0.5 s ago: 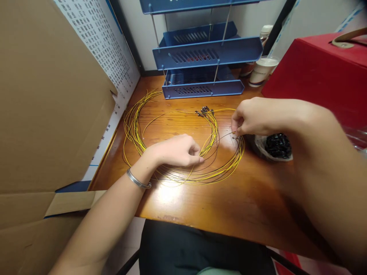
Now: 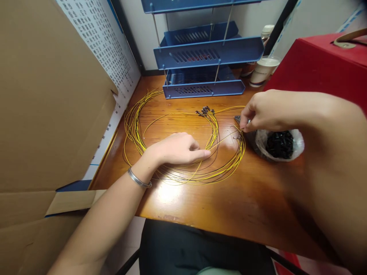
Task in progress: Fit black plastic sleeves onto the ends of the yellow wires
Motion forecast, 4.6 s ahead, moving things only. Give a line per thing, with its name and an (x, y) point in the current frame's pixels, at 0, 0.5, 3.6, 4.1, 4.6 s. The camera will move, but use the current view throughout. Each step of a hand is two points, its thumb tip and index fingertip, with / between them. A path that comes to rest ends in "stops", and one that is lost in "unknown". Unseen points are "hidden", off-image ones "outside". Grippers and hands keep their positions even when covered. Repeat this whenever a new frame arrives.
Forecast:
single yellow and black wire: (236, 108) (239, 109) (234, 109) (235, 109) (235, 116)
left hand: (206, 155)/(188, 161) (194, 152)/(185, 155) unknown
right hand: (245, 129)/(247, 130) (253, 130)/(253, 132) (243, 132)/(244, 133) (243, 131)/(244, 133) (246, 132)/(249, 132)

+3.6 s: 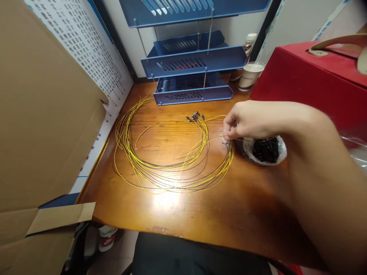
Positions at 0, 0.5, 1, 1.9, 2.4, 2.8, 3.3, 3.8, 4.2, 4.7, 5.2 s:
single yellow and black wire: (219, 117) (220, 117) (221, 123) (222, 115) (229, 115) (229, 107) (223, 119) (237, 115) stops
right hand: (228, 139)/(230, 140) (228, 138)/(230, 140) (232, 139)/(234, 139) (225, 131)/(231, 131) (236, 121)/(239, 124) (239, 120)/(238, 122) (226, 119)/(235, 121) (207, 131)/(207, 140) (208, 133)/(208, 143) (219, 127)/(218, 133) (219, 131)/(221, 135)

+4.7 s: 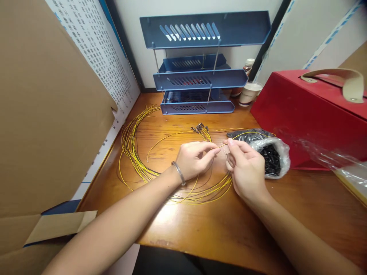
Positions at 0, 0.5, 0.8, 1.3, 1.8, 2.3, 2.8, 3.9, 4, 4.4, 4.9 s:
left hand: (220, 151)/(218, 153) (219, 150)/(217, 150) (219, 149)/(219, 150) (218, 146)/(220, 147) (216, 146)/(215, 151) (213, 144)/(213, 151) (216, 148)/(216, 149) stops
right hand: (227, 140)/(225, 144) (226, 143)/(228, 147) (221, 145)/(221, 148) (222, 143)/(221, 144) (219, 145)/(219, 147) stops

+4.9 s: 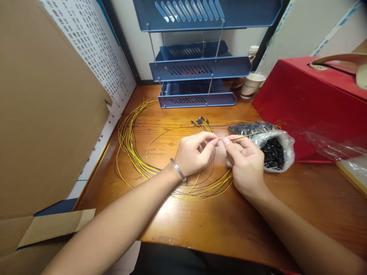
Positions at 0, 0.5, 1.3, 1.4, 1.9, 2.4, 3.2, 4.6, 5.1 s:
left hand: (218, 142)/(218, 143) (218, 143)/(218, 145) (217, 142)/(216, 144) (217, 142)/(216, 144) (216, 141)/(213, 146) (216, 138)/(210, 149) (216, 142)/(218, 139) (217, 143)/(217, 143) (218, 143)/(218, 143)
right hand: (224, 139)/(224, 140) (220, 140)/(221, 142) (218, 140)/(219, 142) (218, 140)/(218, 143) (217, 141)/(218, 143) (216, 141)/(218, 144) (218, 141)/(219, 142) stops

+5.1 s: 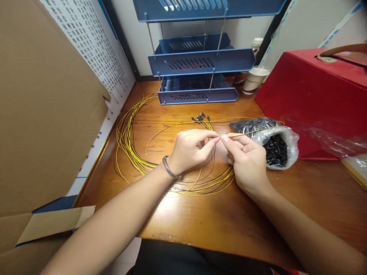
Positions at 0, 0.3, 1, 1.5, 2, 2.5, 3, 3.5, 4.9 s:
left hand: (219, 140)/(219, 140) (219, 139)/(219, 143) (210, 132)/(217, 128) (215, 139)/(220, 137) (217, 139)/(214, 136) (217, 139)/(215, 139) (218, 140)/(220, 139) (219, 140)/(219, 141) (222, 141)/(218, 147)

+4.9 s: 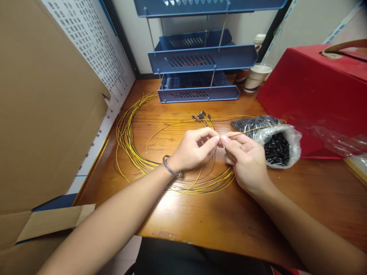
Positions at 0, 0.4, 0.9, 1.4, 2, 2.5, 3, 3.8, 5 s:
left hand: (223, 139)/(219, 146) (218, 141)/(219, 139) (220, 139)/(219, 139) (220, 138)/(218, 141) (221, 138)/(213, 142) (223, 142)/(218, 130) (216, 140)/(225, 136) (215, 140)/(218, 139) (217, 141)/(219, 140)

